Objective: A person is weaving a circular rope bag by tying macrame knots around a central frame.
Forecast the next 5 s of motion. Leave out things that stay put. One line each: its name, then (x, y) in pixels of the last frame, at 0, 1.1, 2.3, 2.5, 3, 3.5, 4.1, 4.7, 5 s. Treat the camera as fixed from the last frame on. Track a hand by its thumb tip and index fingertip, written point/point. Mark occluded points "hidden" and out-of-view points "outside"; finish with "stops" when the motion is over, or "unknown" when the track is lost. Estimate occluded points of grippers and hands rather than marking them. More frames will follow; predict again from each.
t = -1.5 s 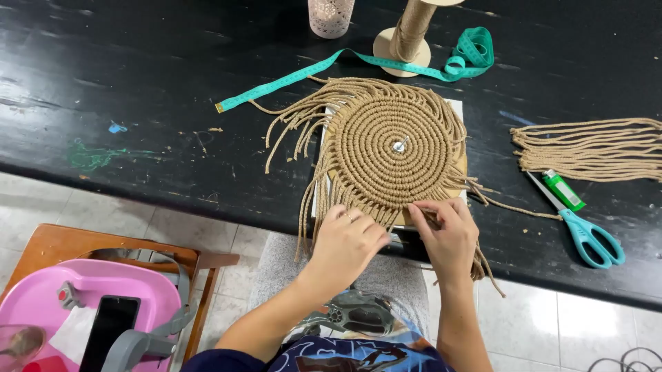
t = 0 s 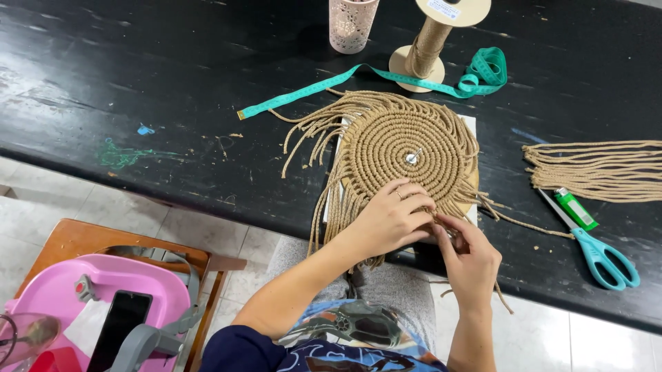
left hand: (428, 235)/(426, 220) (408, 282)/(390, 252) (407, 228)/(401, 230) (401, 246)/(398, 244) (423, 225)/(405, 193) (406, 215)/(385, 167) (426, 247)/(423, 217) (426, 239)/(439, 233) (443, 272)/(442, 293)
right hand: (436, 228)/(441, 216) (428, 226)/(429, 227) (423, 218)/(425, 214) (421, 216)/(424, 216) (428, 221)/(436, 204) (426, 219)/(432, 203) (437, 239)/(449, 240) (435, 239)/(438, 233) (449, 237)/(429, 234)

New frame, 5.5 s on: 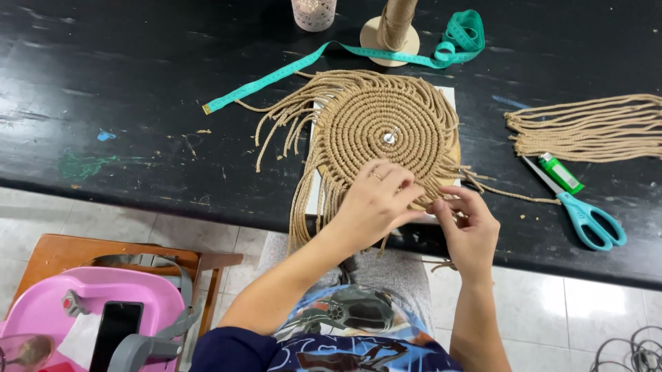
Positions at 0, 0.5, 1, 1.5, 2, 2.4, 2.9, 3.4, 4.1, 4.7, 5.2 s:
left hand: (425, 216)/(418, 191) (409, 205)/(410, 197) (408, 219)/(416, 188) (410, 214)/(417, 190) (426, 231)/(427, 207) (432, 241)/(415, 214) (398, 208)/(396, 204) (392, 216)/(386, 213) (367, 237)/(369, 232) (428, 190)/(425, 182) (422, 197)/(415, 190)
right hand: (435, 201)/(441, 189) (426, 207)/(424, 205) (427, 205)/(426, 207) (431, 204)/(430, 210) (431, 200)/(427, 205) (427, 207)/(423, 216) (430, 217)/(436, 197) (419, 199)/(416, 194) (406, 195)/(415, 195) (420, 201)/(434, 188) (420, 202)/(422, 191)

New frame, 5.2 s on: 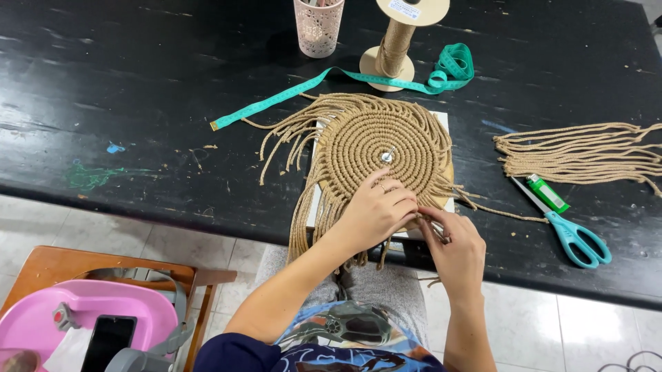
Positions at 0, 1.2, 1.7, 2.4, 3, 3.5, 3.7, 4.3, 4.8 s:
left hand: (418, 213)/(412, 206) (405, 232)/(402, 223) (421, 243)/(398, 229) (403, 223)/(398, 218) (396, 219)/(395, 216) (395, 230)/(393, 228) (394, 230)/(390, 230) (391, 231)/(388, 233) (394, 245)/(390, 247)
right hand: (417, 218)/(419, 207) (411, 227)/(424, 211) (410, 224)/(423, 211) (407, 235)/(419, 204) (414, 221)/(415, 212) (408, 212)/(414, 206) stops

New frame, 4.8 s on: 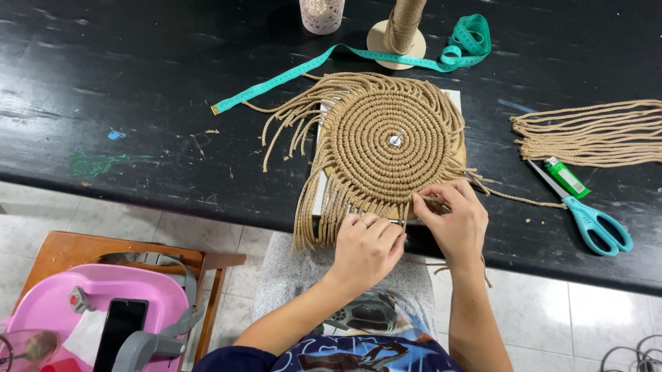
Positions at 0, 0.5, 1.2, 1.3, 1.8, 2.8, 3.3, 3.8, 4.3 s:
left hand: (401, 233)/(396, 235) (419, 235)/(415, 188) (330, 216)/(312, 181) (328, 212)/(313, 181) (330, 202)/(294, 160) (318, 210)/(318, 191) (344, 222)/(338, 200) (329, 208)/(333, 190) (397, 211)/(386, 130)
right hand: (413, 197)/(423, 194) (419, 202)/(422, 182) (422, 200)/(425, 148) (417, 199)/(426, 150) (408, 204)/(421, 154) (434, 202)/(450, 153) (398, 205)/(393, 129) (420, 185)/(427, 148) (411, 200)/(409, 180)

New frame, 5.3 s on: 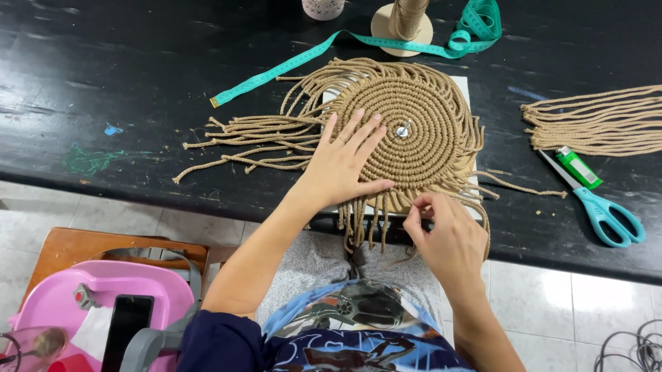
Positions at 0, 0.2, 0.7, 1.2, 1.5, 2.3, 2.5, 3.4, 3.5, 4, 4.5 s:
left hand: (393, 187)/(385, 128) (393, 186)/(382, 131) (386, 191)/(385, 131) (384, 245)/(387, 209) (404, 234)/(425, 227) (406, 203)/(402, 197) (395, 205)/(393, 197) (379, 193)/(378, 186) (386, 194)/(385, 190) (380, 198)/(374, 198) (356, 227)/(364, 224)
right hand: (413, 207)/(418, 209) (421, 211)/(423, 199) (404, 225)/(417, 224) (401, 222)/(407, 218) (424, 207)/(422, 197) (408, 207)/(414, 202) (406, 212)/(409, 208) (412, 213)/(419, 196) (407, 208)/(412, 190) (401, 194)/(402, 189) (395, 196)/(402, 193)

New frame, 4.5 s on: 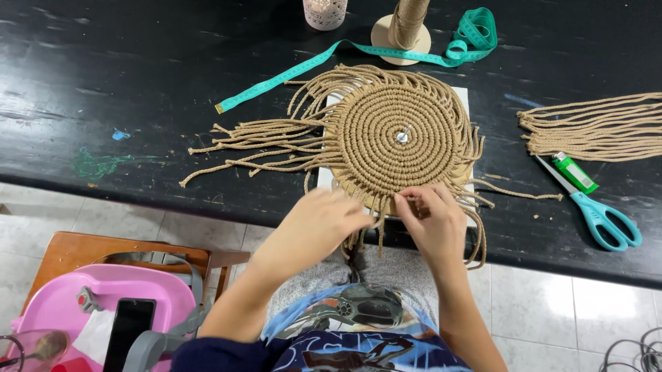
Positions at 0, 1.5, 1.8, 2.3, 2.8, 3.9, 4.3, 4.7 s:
left hand: (357, 227)/(365, 224) (389, 225)/(385, 225) (376, 237)/(358, 236) (398, 206)/(400, 194) (382, 200)/(381, 192) (387, 219)/(382, 200) (393, 195)/(389, 187) (400, 198)/(387, 191)
right hand: (395, 197)/(402, 195) (399, 205)/(400, 206) (403, 205)/(401, 206) (400, 203)/(402, 206) (398, 209)/(399, 194) (401, 198)/(415, 189) (395, 200)/(400, 197) (398, 200)/(411, 200)

